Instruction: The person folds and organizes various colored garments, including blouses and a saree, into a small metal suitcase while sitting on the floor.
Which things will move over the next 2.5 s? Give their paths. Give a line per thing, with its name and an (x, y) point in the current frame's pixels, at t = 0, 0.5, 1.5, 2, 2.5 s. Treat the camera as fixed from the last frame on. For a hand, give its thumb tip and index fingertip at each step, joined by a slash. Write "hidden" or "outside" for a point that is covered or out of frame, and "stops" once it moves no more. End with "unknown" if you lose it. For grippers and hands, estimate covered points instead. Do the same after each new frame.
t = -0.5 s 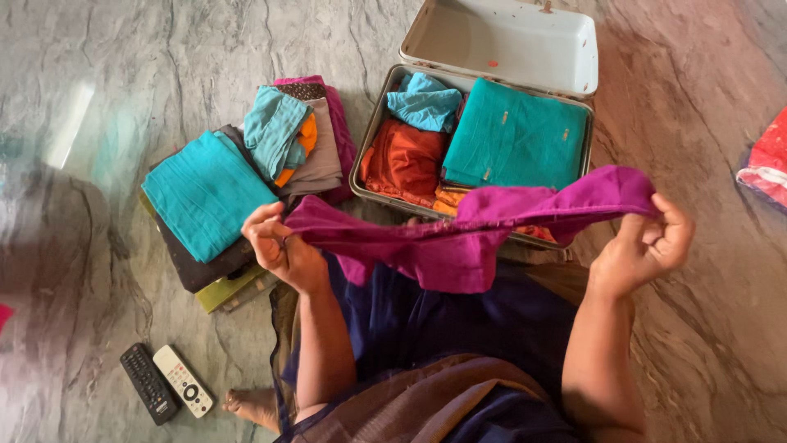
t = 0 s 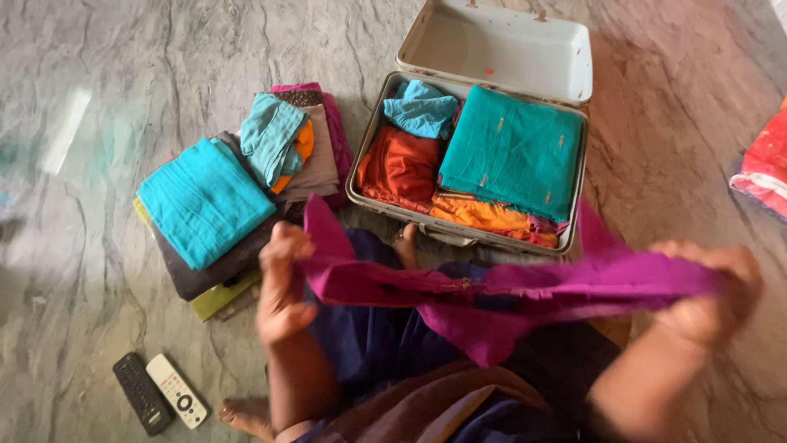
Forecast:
magenta blouse: (492, 293) (463, 214) (444, 213) (439, 208) (413, 216)
left hand: (308, 309)/(298, 255) (293, 185)/(310, 160) (379, 251)/(373, 244) (326, 239)/(326, 239) (259, 275)/(239, 281)
right hand: (709, 274)/(698, 274) (640, 184)/(642, 184) (513, 223)/(521, 213) (536, 220)/(544, 211) (551, 220)/(559, 212)

